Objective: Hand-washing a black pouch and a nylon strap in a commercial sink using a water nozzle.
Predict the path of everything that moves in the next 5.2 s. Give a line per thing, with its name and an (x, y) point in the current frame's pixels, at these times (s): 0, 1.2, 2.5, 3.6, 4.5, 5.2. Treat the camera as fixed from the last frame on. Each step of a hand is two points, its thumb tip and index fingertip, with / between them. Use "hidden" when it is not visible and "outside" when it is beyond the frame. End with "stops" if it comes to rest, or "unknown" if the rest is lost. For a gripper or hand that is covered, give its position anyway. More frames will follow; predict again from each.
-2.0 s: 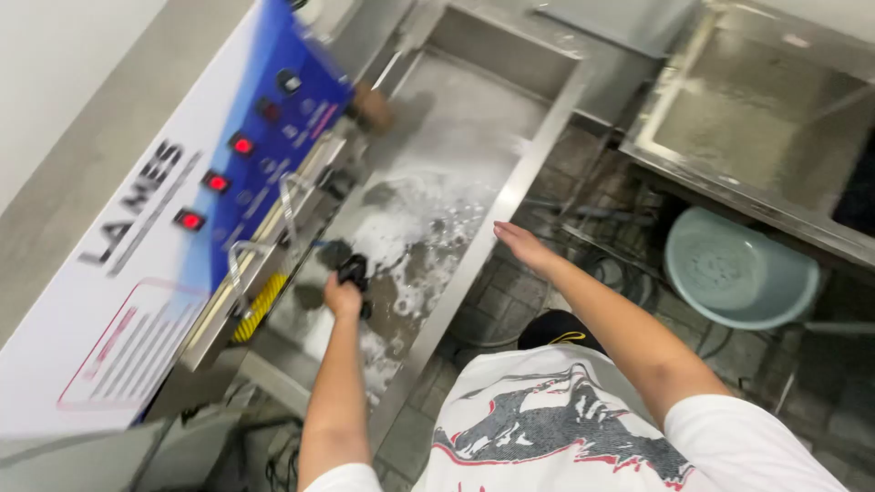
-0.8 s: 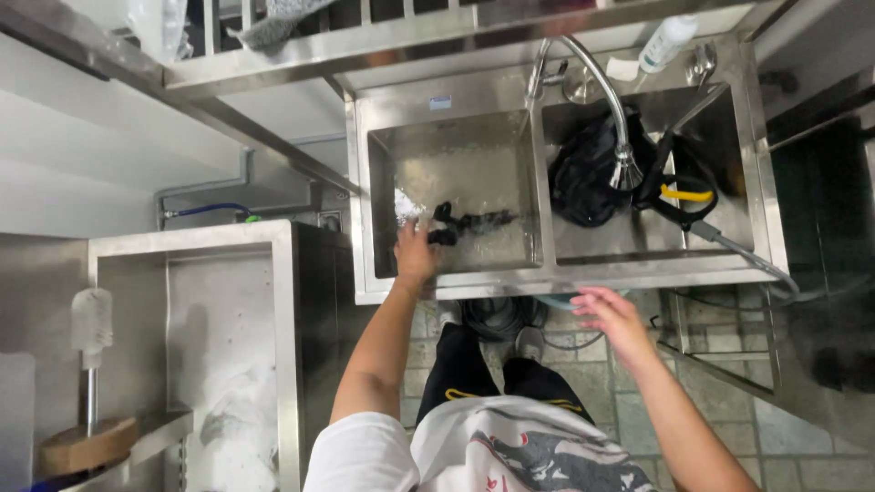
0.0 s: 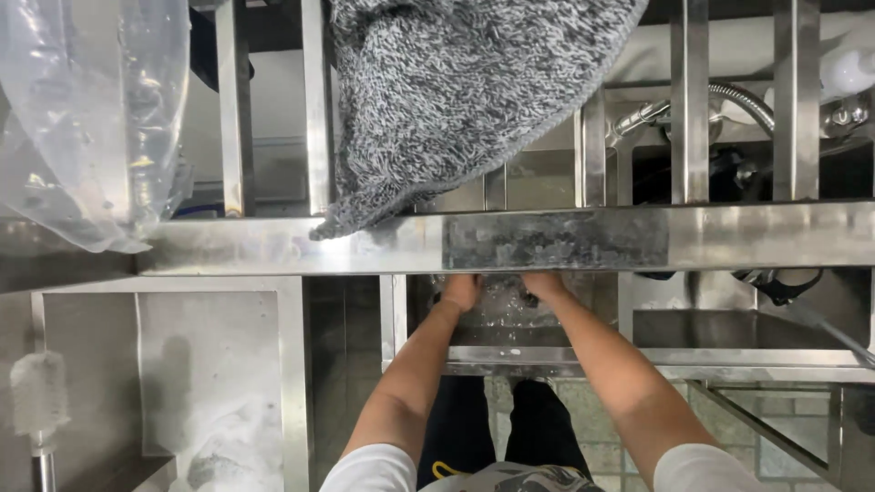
black nylon strap: hidden (481, 283) (492, 286) (474, 289) (524, 277) (607, 349)
left hand: (479, 277)/(480, 271) (430, 304)/(423, 287) (478, 316)/(479, 280) (457, 297)/(464, 288) (462, 248)/(481, 251) (612, 341)/(617, 330)
right hand: (514, 268)/(517, 259) (527, 295)/(519, 286) (508, 287)/(501, 262) (485, 301)/(490, 283) (552, 313)/(560, 282) (620, 328)/(624, 311)

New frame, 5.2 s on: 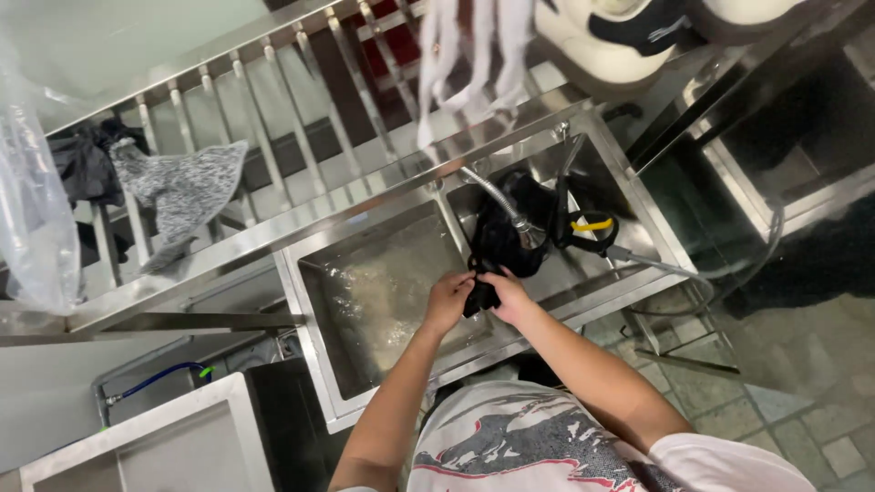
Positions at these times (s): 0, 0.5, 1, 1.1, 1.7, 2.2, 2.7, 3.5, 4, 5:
black nylon strap: (480, 291) (543, 273) (538, 271) (533, 273) (496, 262) (499, 261) (511, 272) (504, 277) (527, 268) (507, 290)
left hand: (471, 281)/(473, 273) (448, 203)/(431, 171) (431, 170)/(424, 174) (417, 171)/(418, 173) (459, 206)/(450, 192) (495, 230)/(493, 231) (497, 241)/(500, 242) (494, 256)/(504, 254) (516, 249)/(523, 254) (485, 263)/(480, 258)
right hand: (483, 273)/(484, 263) (546, 247)/(546, 242) (539, 245)/(539, 242) (534, 247)/(535, 244) (504, 239)/(507, 226) (499, 238)/(500, 233) (513, 239)/(503, 249) (507, 227)/(497, 226) (522, 256)/(521, 250) (491, 258)/(490, 256)

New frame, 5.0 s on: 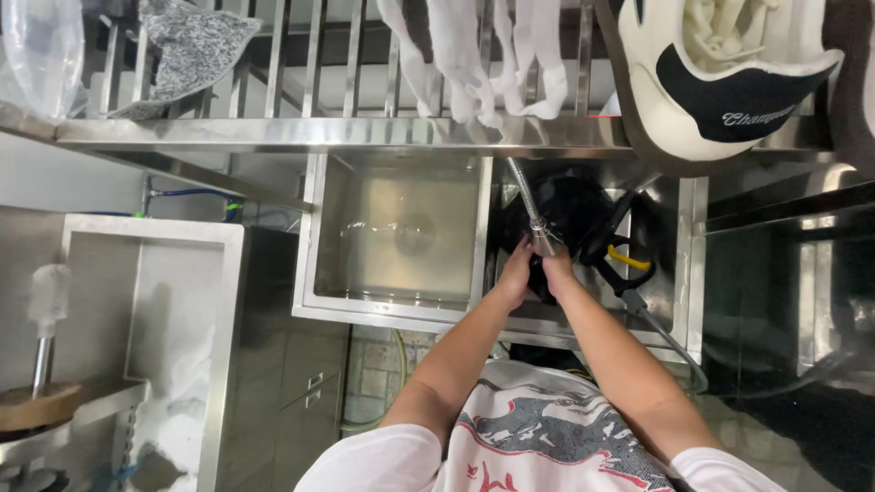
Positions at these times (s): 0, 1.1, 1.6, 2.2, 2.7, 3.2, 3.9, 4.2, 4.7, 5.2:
black nylon strap: (537, 277) (542, 272) (536, 278) (543, 272) (548, 267) (556, 277) (550, 285) (553, 287) (537, 292) (551, 296)
left hand: (530, 242)/(528, 234) (531, 235)/(534, 223) (515, 243)/(531, 238) (528, 242)/(529, 253) (533, 258)/(535, 245) (556, 256)/(552, 252) (536, 251)/(552, 261) (534, 256)/(536, 264) (531, 278)/(532, 271) (538, 283)/(535, 261)
right hand: (540, 239)/(540, 236) (551, 237)/(550, 246) (549, 245)/(535, 240) (560, 242)/(553, 239) (579, 243)/(568, 243) (566, 245)/(557, 244) (568, 265)/(565, 258) (578, 256)/(575, 251) (551, 277)/(549, 283) (562, 275)/(573, 242)

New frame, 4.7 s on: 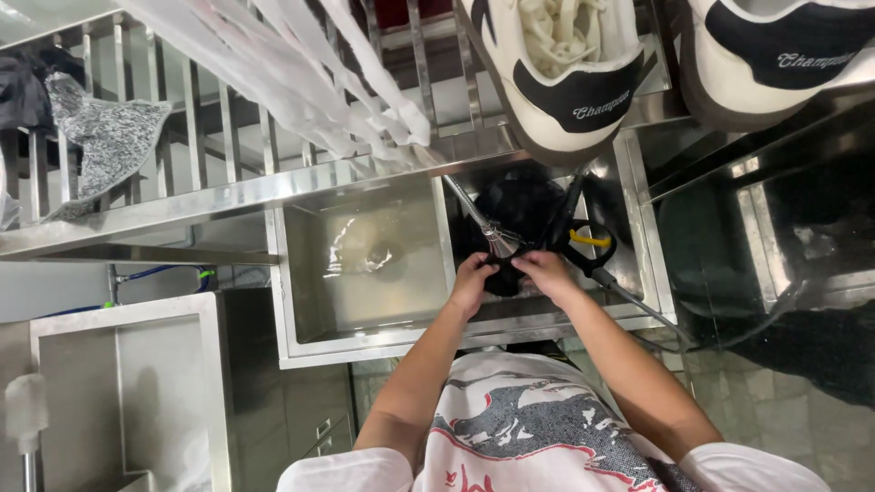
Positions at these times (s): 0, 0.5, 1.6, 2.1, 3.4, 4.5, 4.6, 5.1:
black nylon strap: (505, 277) (517, 279) (522, 265) (523, 257) (504, 262) (543, 267) (544, 267) (561, 279)
left hand: (495, 265)/(495, 259) (503, 269)/(497, 249) (506, 245)/(501, 232) (497, 227)/(505, 231) (482, 241)/(486, 219) (489, 232)/(503, 236) (491, 229)/(508, 235) (490, 239)/(495, 241)
right hand: (514, 261)/(514, 267) (523, 256)/(527, 224) (529, 251)/(529, 257) (520, 250)/(524, 238) (510, 248)/(512, 264) (573, 278)/(577, 291) (582, 283)/(585, 296) (623, 309)/(632, 323)

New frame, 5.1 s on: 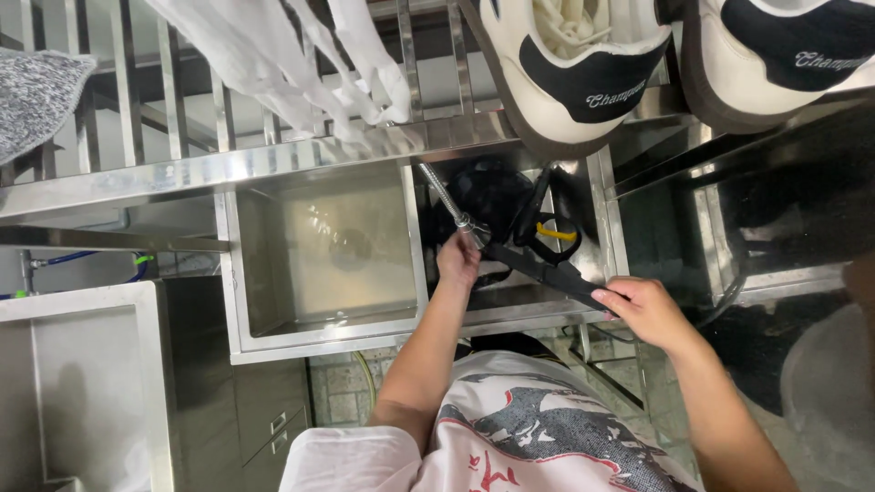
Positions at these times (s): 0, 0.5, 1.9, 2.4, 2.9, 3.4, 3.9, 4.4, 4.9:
black nylon strap: (533, 269) (503, 268) (483, 274) (475, 267) (493, 282) (483, 282) (503, 274) (483, 268) (471, 265)
left hand: (460, 232)/(465, 234) (449, 236)/(454, 233) (438, 234)/(443, 231) (447, 232)/(467, 233) (452, 234)/(464, 233) (451, 240)/(459, 235) (454, 232)/(459, 227) (462, 245)/(469, 243) (475, 277)/(476, 260)
right hand: (597, 296)/(606, 309) (542, 282)/(543, 244) (511, 297)/(523, 302) (476, 272)/(480, 275) (518, 312)/(521, 303) (498, 300)/(505, 297) (533, 306)/(539, 295) (487, 285)/(494, 282) (483, 243)/(470, 235)

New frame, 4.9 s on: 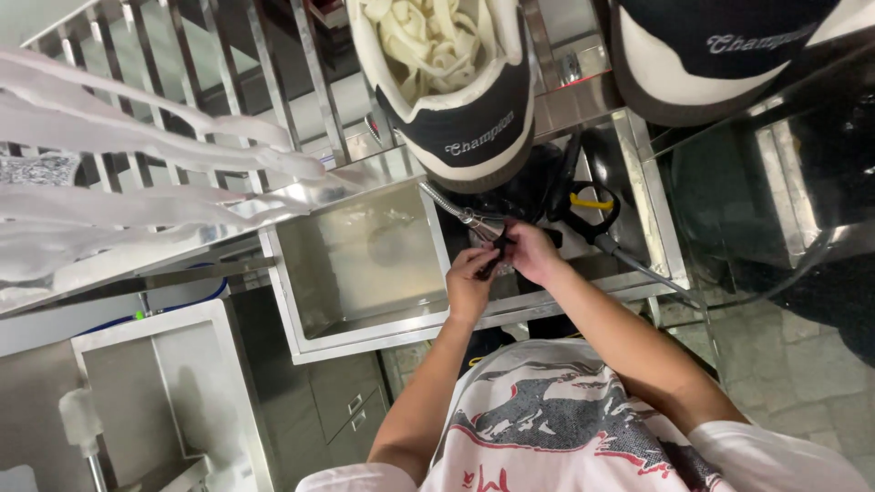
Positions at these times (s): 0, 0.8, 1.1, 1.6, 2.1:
black nylon strap: (498, 256) (490, 245) (496, 243) (447, 250) (428, 275)
left hand: (499, 269)/(497, 252) (487, 254)/(474, 241) (491, 252)/(477, 250) (416, 285)/(403, 284) (351, 329)/(337, 325)
right hand: (511, 230)/(498, 222) (517, 237)/(506, 241) (496, 221)/(479, 224) (498, 190)/(488, 192) (516, 196)/(507, 198)

